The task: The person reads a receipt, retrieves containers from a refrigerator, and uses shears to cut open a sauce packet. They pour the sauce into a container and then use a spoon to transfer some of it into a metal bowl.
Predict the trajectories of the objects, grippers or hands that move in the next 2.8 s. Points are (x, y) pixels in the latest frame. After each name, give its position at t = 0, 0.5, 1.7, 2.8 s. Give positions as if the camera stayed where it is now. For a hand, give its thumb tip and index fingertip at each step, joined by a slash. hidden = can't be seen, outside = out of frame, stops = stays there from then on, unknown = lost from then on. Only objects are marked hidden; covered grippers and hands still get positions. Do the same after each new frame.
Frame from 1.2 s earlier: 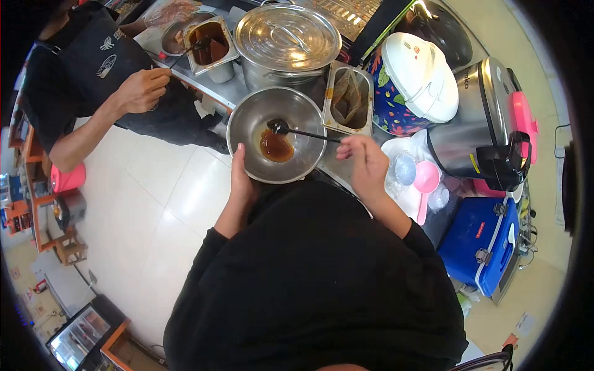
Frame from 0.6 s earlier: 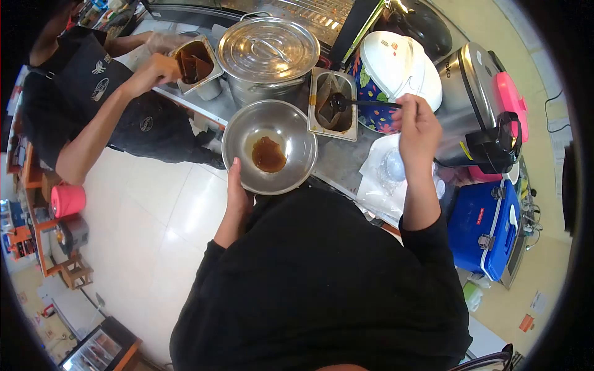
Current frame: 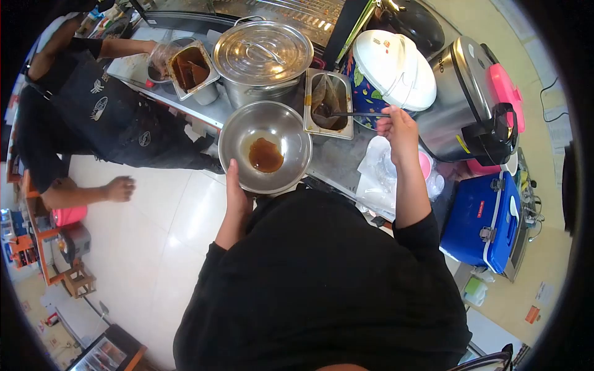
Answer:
round metal bowl: (265, 147) (266, 141) (257, 152) (241, 153)
black long-handled spoon: (354, 114) (360, 114) (282, 150) hidden
left hand: (230, 161)/(243, 154) (231, 154)/(248, 146) (218, 165)/(232, 154) (201, 168)/(218, 155)
right hand: (394, 106)/(383, 112) (406, 123)/(396, 125) (318, 173)/(318, 168) (366, 102)/(370, 94)

